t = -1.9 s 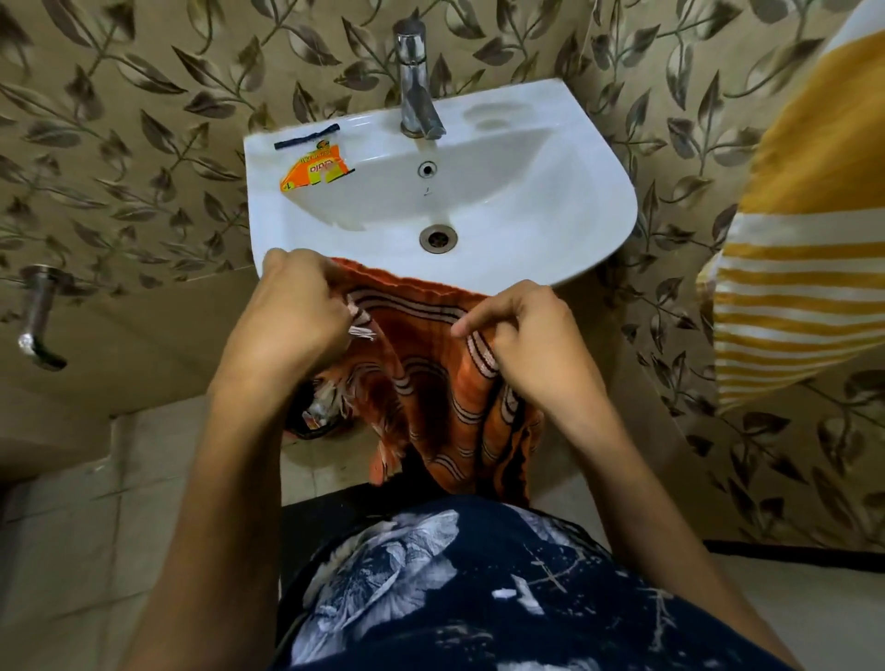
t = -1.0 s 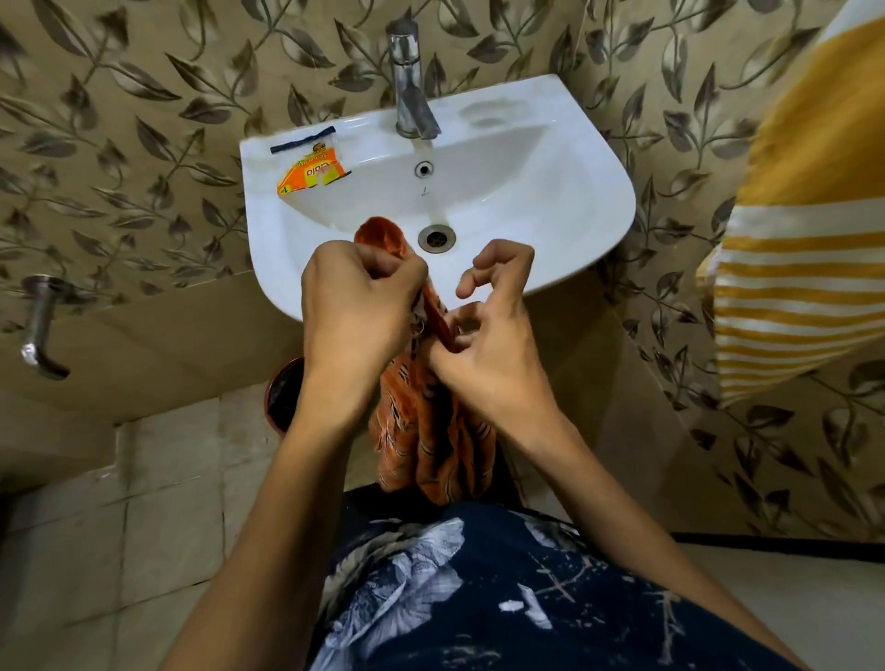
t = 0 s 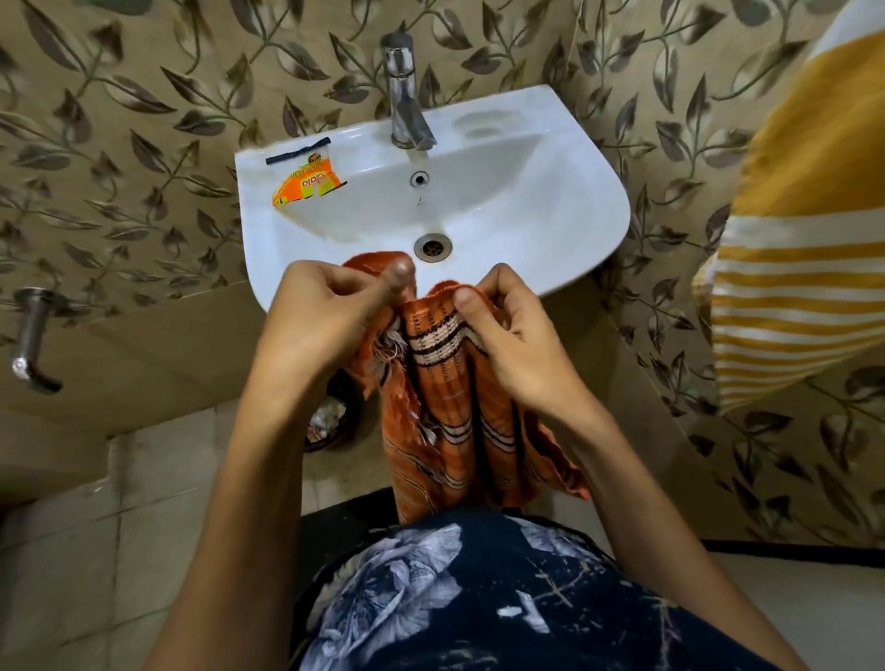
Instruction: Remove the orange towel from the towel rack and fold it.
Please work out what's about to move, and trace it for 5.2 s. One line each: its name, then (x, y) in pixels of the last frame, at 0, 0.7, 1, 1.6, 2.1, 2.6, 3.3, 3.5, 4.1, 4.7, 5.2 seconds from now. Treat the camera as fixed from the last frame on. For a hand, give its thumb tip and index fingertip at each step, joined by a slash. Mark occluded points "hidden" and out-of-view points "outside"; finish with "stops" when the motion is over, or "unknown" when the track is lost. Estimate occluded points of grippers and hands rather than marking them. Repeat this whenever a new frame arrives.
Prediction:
orange plaid towel: (449, 394) (451, 397) (446, 405) (433, 382) (443, 391) (462, 417) (423, 383) (427, 391) (421, 392) (480, 402) (507, 432)
left hand: (426, 252)/(413, 300) (438, 297)/(417, 324) (458, 303)/(451, 346) (395, 252)/(411, 291) (436, 297)/(434, 327) (430, 300)/(444, 324) (373, 265)/(383, 297) (363, 266)/(376, 306) (371, 274)/(368, 298) (408, 344)/(411, 338) (397, 390)/(421, 399)
right hand: (452, 287)/(472, 309) (450, 312)/(476, 319) (421, 343)/(471, 321) (469, 341)/(460, 337) (467, 296)/(472, 313) (451, 356)/(453, 327) (474, 351)/(438, 325) (476, 342)/(465, 309) (472, 349)/(481, 339) (550, 288)/(546, 324) (533, 334)/(536, 347)

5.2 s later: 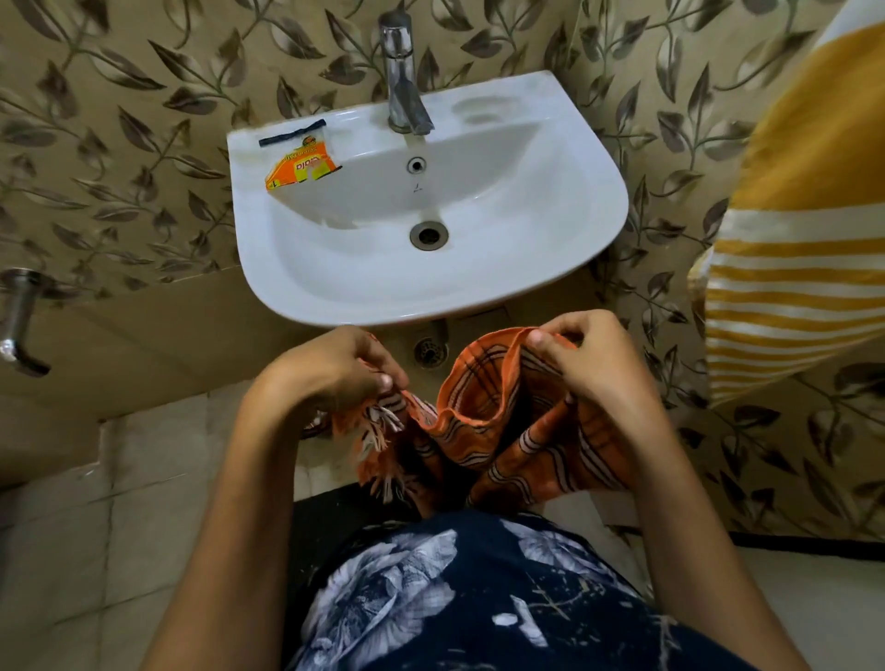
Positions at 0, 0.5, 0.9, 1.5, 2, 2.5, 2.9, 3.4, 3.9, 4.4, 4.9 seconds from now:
orange plaid towel: (498, 422) (480, 435) (477, 397) (473, 386) (467, 430) (429, 444) (422, 453) (475, 450) (520, 388) (539, 377) (508, 400)
left hand: (389, 379)/(412, 388) (471, 366)/(491, 356) (437, 327)/(452, 325) (378, 321)/(375, 300) (426, 340)/(401, 325) (442, 355)/(417, 331) (417, 380)/(419, 412) (443, 418)/(445, 433) (402, 424)/(361, 348) (460, 394)/(450, 388) (296, 352)/(332, 335)
right hand: (527, 325)/(529, 337) (457, 336)/(463, 332) (529, 360)/(521, 340) (561, 322)/(563, 323) (485, 368)/(484, 358) (416, 390)/(416, 367) (436, 408)/(423, 419) (481, 391)/(473, 404) (623, 322)/(622, 346) (600, 292)/(599, 318) (686, 304)/(666, 302)

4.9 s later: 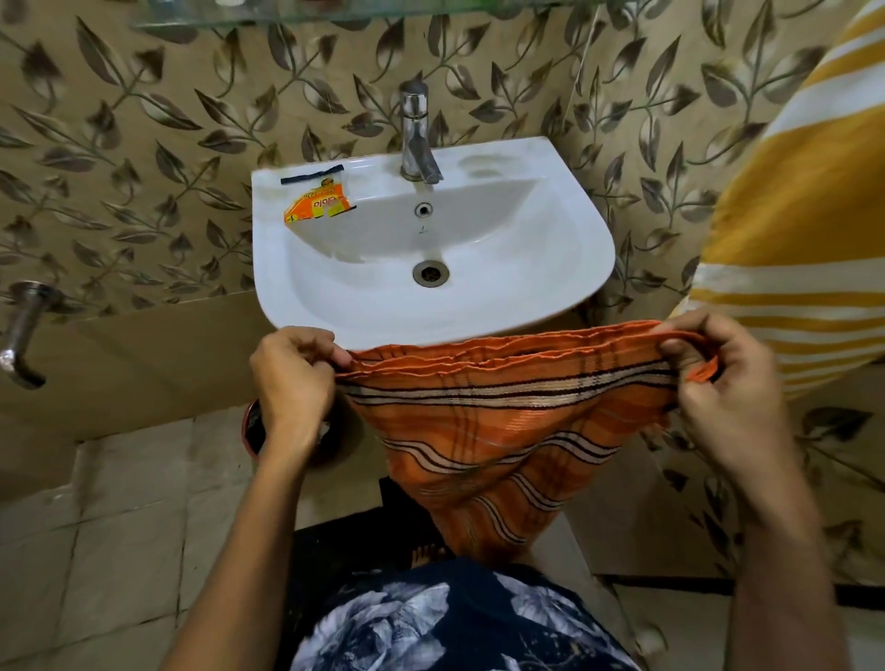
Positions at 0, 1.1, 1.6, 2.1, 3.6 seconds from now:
orange plaid towel: (505, 422) (489, 363) (517, 423) (499, 430) (484, 370)
left hand: (307, 370)/(343, 355) (293, 234)/(264, 209) unknown
right hand: (664, 341)/(647, 337) (752, 238)/(810, 226) (694, 291)/(642, 292) (625, 327)/(564, 322) (566, 288)/(581, 259)

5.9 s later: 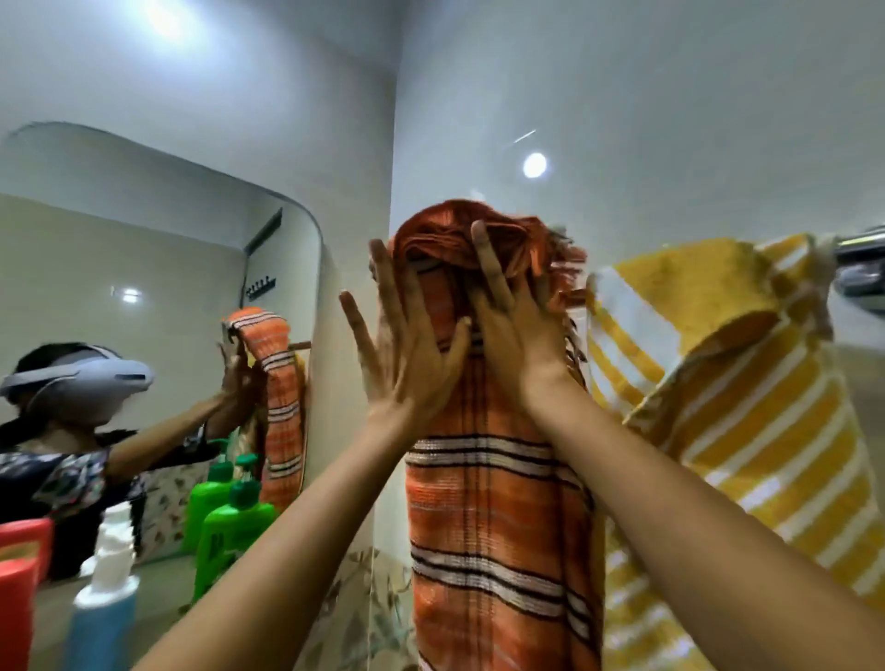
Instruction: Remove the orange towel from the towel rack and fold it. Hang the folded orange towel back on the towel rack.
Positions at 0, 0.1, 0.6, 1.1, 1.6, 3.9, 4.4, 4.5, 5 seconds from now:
orange plaid towel: (495, 457) (493, 444) (496, 436) (514, 441) (529, 454) (504, 477) (489, 460) (483, 458) (475, 459)
left hand: (459, 311)/(393, 245) (461, 309)/(407, 254) (476, 256)/(487, 314) (482, 273)/(481, 303) (442, 298)/(459, 311) (465, 277)/(468, 303) (458, 301)/(432, 291) (454, 326)/(415, 317) (410, 392)/(446, 418)

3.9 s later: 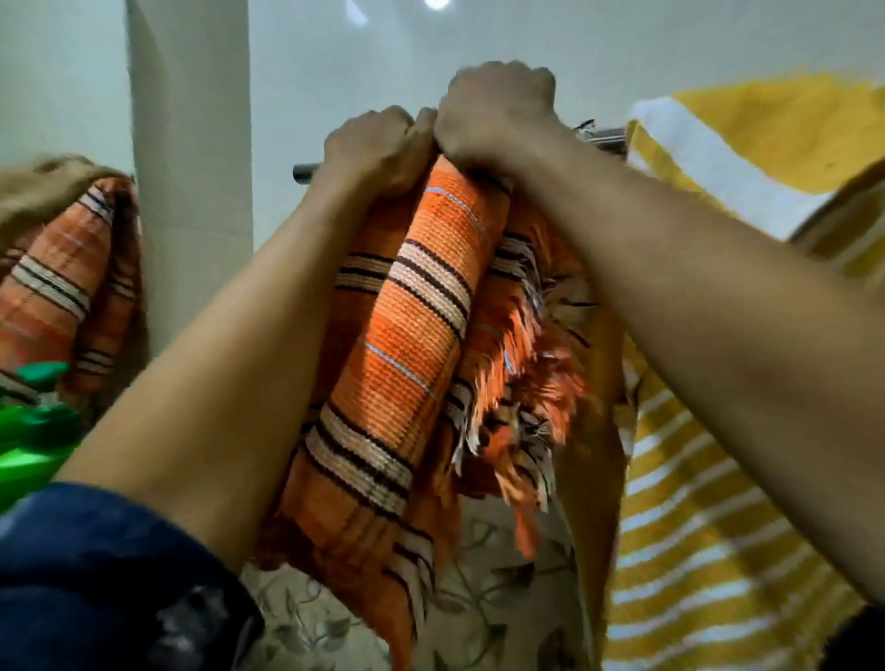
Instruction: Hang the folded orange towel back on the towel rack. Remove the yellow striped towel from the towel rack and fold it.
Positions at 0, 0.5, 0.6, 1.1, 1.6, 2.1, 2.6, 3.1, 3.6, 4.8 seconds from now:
orange plaid towel: (429, 367) (421, 350) (418, 348) (420, 348) (431, 352) (431, 347) (423, 337) stops
yellow and white striped towel: (733, 429) (733, 429) (733, 429) (733, 429) (733, 429) (733, 429) (718, 402) (716, 381) (700, 362) outside
left hand: (423, 101)/(408, 147) (420, 133)/(367, 116) (413, 170)/(339, 154) (364, 259)/(389, 300) (368, 463)/(377, 424) (316, 456)/(275, 434) (684, 436)/(663, 408) (727, 382)/(728, 417) (725, 391)/(777, 432) unknown

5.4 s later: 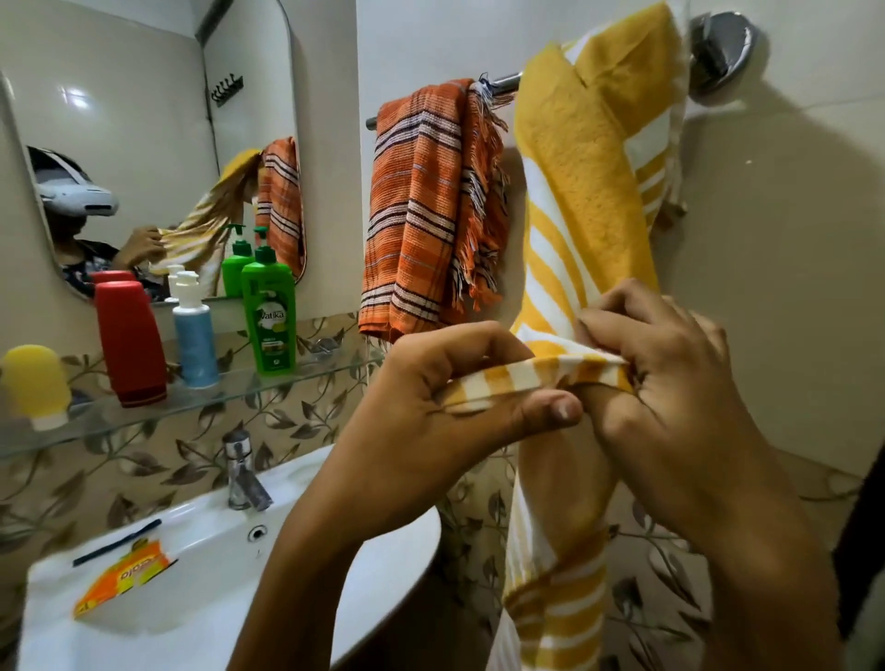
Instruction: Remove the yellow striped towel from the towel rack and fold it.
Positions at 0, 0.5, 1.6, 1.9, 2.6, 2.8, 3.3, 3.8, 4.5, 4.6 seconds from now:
yellow and white striped towel: (581, 304) (593, 388) outside outside outside outside outside outside outside outside
left hand: (588, 418)/(552, 399) (564, 495)/(538, 476) outside/(477, 650) outside outside outside outside outside outside outside
right hand: (571, 373)/(581, 385) (543, 525)/(541, 488) (554, 553)/(562, 577) (510, 613)/(527, 612) outside outside outside outside outside outside

